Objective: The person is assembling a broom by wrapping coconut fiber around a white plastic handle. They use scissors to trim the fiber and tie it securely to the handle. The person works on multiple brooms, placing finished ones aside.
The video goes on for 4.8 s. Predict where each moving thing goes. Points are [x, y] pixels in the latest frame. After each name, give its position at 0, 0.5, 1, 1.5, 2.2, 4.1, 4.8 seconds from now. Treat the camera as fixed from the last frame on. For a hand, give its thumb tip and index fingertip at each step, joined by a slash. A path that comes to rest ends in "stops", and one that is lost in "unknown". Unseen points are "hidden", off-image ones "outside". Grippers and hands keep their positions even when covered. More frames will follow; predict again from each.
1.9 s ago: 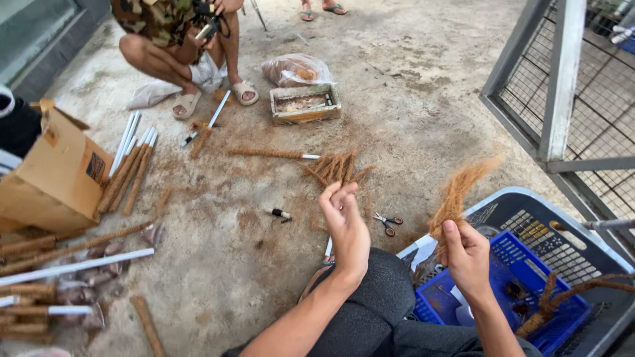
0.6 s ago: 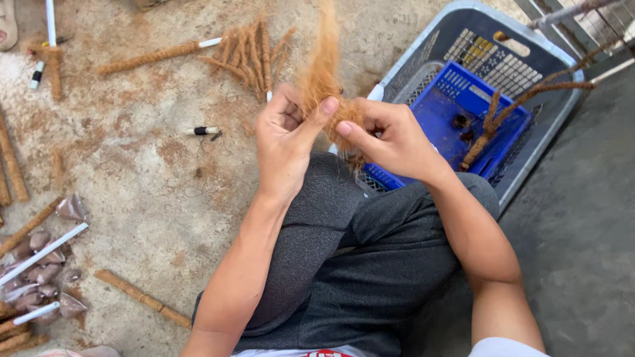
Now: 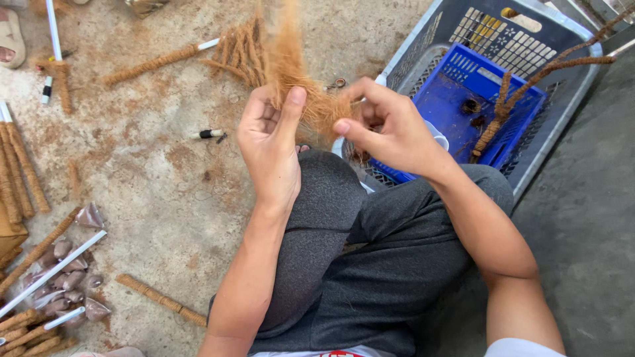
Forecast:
loose tuft of coconut fiber: [298, 84] [316, 69] [338, 65] [354, 74] [374, 83] [354, 113] [359, 119]
fiber-wrapped white plastic handle: [266, 69] [266, 69] [266, 69] [266, 69] [266, 69] [266, 69] [270, 95]
left hand: [300, 91]/[296, 78] [314, 95]/[307, 73] [334, 106]/[321, 74] [331, 111]/[331, 105] [349, 133]/[347, 128] [226, 91]/[222, 84] [286, 124]/[274, 127]
right hand: [339, 124]/[342, 109] [343, 118]/[345, 105] [343, 108]/[348, 98] [361, 106]/[367, 104] [359, 104]/[360, 92] [359, 130]/[361, 126] [369, 126]/[374, 119]

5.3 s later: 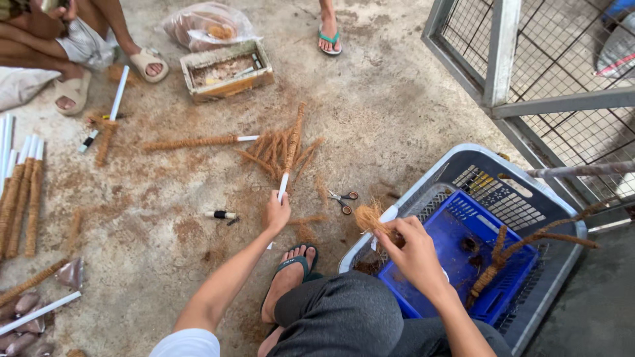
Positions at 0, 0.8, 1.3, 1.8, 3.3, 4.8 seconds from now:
loose tuft of coconut fiber: [369, 218] [365, 226] [358, 236] [352, 239] [355, 209] [418, 249]
fiber-wrapped white plastic handle: [290, 161] [195, 218] [178, 175] outside [391, 198] [477, 240]
left hand: [286, 193]/[282, 196] [191, 274]/[200, 271] [181, 239]/[186, 235] [54, 177]/[109, 147] [344, 206]/[346, 212] [406, 256]/[414, 248]
right hand: [378, 235]/[384, 227] [371, 241]/[380, 240] [364, 253]/[373, 252] [361, 256]/[369, 252] [372, 236]/[374, 216] [460, 245]/[426, 221]

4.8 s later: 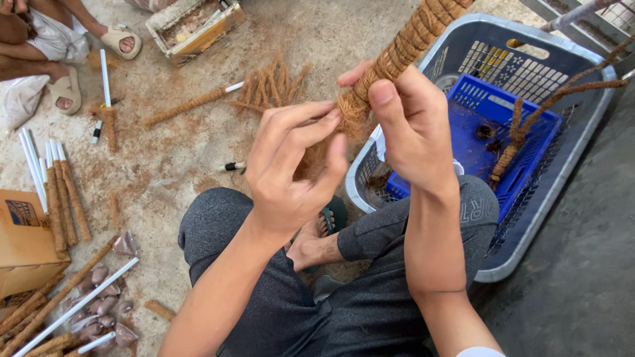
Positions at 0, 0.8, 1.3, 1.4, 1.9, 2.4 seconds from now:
loose tuft of coconut fiber: [349, 117] [323, 136] [251, 147] [250, 138] [271, 134] [253, 131]
fiber-wrapped white plastic handle: [382, 74] [347, 93] [194, 62] [198, 64] [206, 60] [122, 98]
left hand: [341, 129]/[334, 114] [339, 122]/[311, 84] [178, 72]/[218, 52] [175, 76]/[216, 58] [195, 77]/[238, 63] [146, 127]/[173, 92]
right hand: [388, 96]/[364, 87] [354, 99]/[340, 70] [274, 220]/[266, 146] [268, 199]/[259, 159] [315, 123]/[330, 115] [281, 158]/[296, 147]

